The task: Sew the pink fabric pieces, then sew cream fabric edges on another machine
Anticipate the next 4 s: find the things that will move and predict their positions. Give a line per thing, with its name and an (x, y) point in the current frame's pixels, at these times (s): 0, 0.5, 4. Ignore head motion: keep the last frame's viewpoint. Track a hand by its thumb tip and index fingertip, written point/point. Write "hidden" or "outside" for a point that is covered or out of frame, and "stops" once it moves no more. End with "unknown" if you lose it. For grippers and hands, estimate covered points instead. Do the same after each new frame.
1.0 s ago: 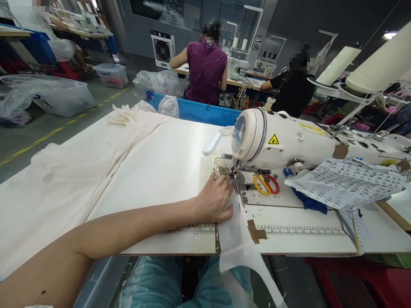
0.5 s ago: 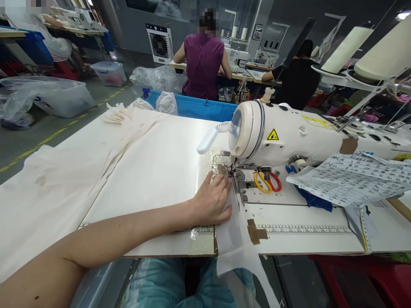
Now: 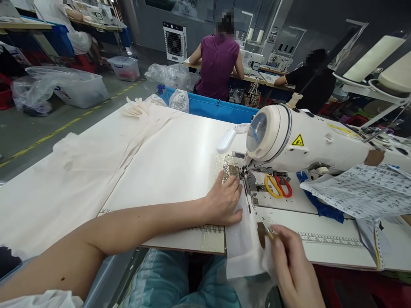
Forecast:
sheer pale pink fabric piece: (244, 244) (234, 237) (252, 226)
wooden-handled awl: (270, 233) (244, 193) (271, 245)
left hand: (242, 210)/(241, 186) (242, 206)/(241, 184) (241, 198)/(242, 187)
right hand: (275, 242)/(269, 227) (246, 206)/(242, 194) (264, 243)/(256, 237)

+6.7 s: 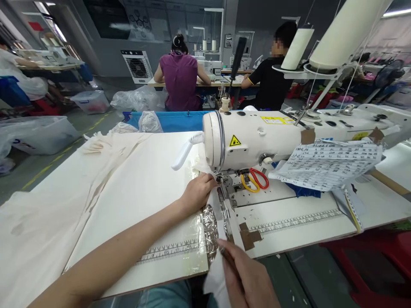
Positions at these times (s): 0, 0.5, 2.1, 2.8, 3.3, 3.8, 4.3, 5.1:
sheer pale pink fabric piece: (218, 235) (215, 202) (222, 219) (232, 235) (227, 237) (229, 256) (225, 247) (219, 235)
wooden-handled awl: (225, 252) (228, 205) (244, 268) hidden hidden (251, 254) (244, 238) (235, 219)
left hand: (216, 184)/(216, 187) (217, 185)/(216, 187) (213, 192)/(218, 191) (214, 203)/(218, 199) (207, 200)/(220, 191) (212, 193)/(220, 191) stops
right hand: (225, 260)/(215, 242) (232, 211)/(228, 200) (239, 259)/(231, 251) unknown

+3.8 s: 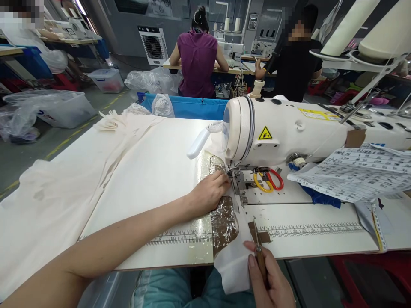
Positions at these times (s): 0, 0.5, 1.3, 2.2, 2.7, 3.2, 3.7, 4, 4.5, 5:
sheer pale pink fabric piece: (236, 252) (233, 244) (227, 230) (213, 234) (224, 206) (224, 203) (223, 204) (224, 203) (227, 235) (234, 242)
wooden-handled awl: (260, 255) (254, 238) (246, 217) (222, 226) (240, 201) (239, 198) (238, 198) (238, 196) (248, 258) (255, 256)
left hand: (223, 186)/(231, 185) (223, 184)/(231, 185) (223, 187)/(228, 186) (227, 179)/(226, 182) (228, 176)/(227, 181) (227, 176)/(227, 180) (224, 176)/(227, 177) (223, 176)/(226, 179) (225, 190)/(230, 187) (226, 200)/(234, 187)
right hand: (251, 255)/(244, 242) (247, 238)/(242, 226) (239, 215)/(234, 209) (228, 231)/(219, 213) (243, 206)/(238, 196) (242, 204)/(237, 194) (241, 203)/(238, 193) (240, 202)/(237, 192) (247, 262)/(241, 247) (257, 263)/(249, 247)

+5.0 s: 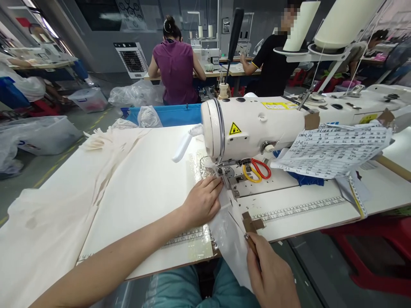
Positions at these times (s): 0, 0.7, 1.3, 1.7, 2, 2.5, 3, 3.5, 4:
sheer pale pink fabric piece: (229, 234) (230, 225) (226, 216) (220, 206) (221, 212) (214, 179) (206, 171) (206, 169) (204, 164)
wooden-handled awl: (250, 242) (242, 226) (235, 214) (230, 206) (231, 212) (257, 224) (259, 222) (260, 223) (246, 218)
white elastic strip: hidden hidden hidden hidden hidden (240, 230) (240, 228) (241, 228) (233, 221)
left hand: (219, 196)/(225, 183) (222, 203)/(226, 187) (219, 199)/(225, 186) (213, 188)/(220, 179) (219, 196)/(223, 185) (223, 202)/(225, 188) (223, 206)/(225, 192) (224, 206)/(225, 190) (221, 198)/(221, 184)
right hand: (251, 248)/(243, 235) (246, 232)/(238, 222) (241, 220)/(232, 213) (234, 211)/(228, 206) (234, 214)/(228, 211) (249, 224)/(246, 221) (249, 221)/(248, 218) (250, 224)/(250, 218) (239, 216)/(237, 207)

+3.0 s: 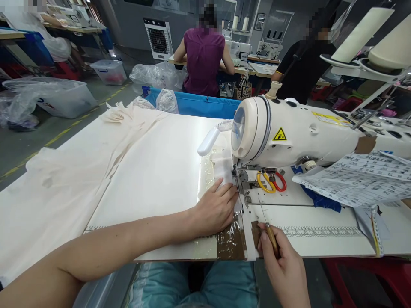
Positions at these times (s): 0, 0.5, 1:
wooden-handled awl: (271, 235) (271, 236) (260, 229)
white elastic strip: (249, 237) (249, 236) (245, 228)
left hand: (235, 210)/(238, 195) (235, 210)/(238, 194) (234, 201)/(235, 187)
right hand: (262, 232)/(257, 227) (262, 235)/(259, 228) (253, 225)/(251, 215)

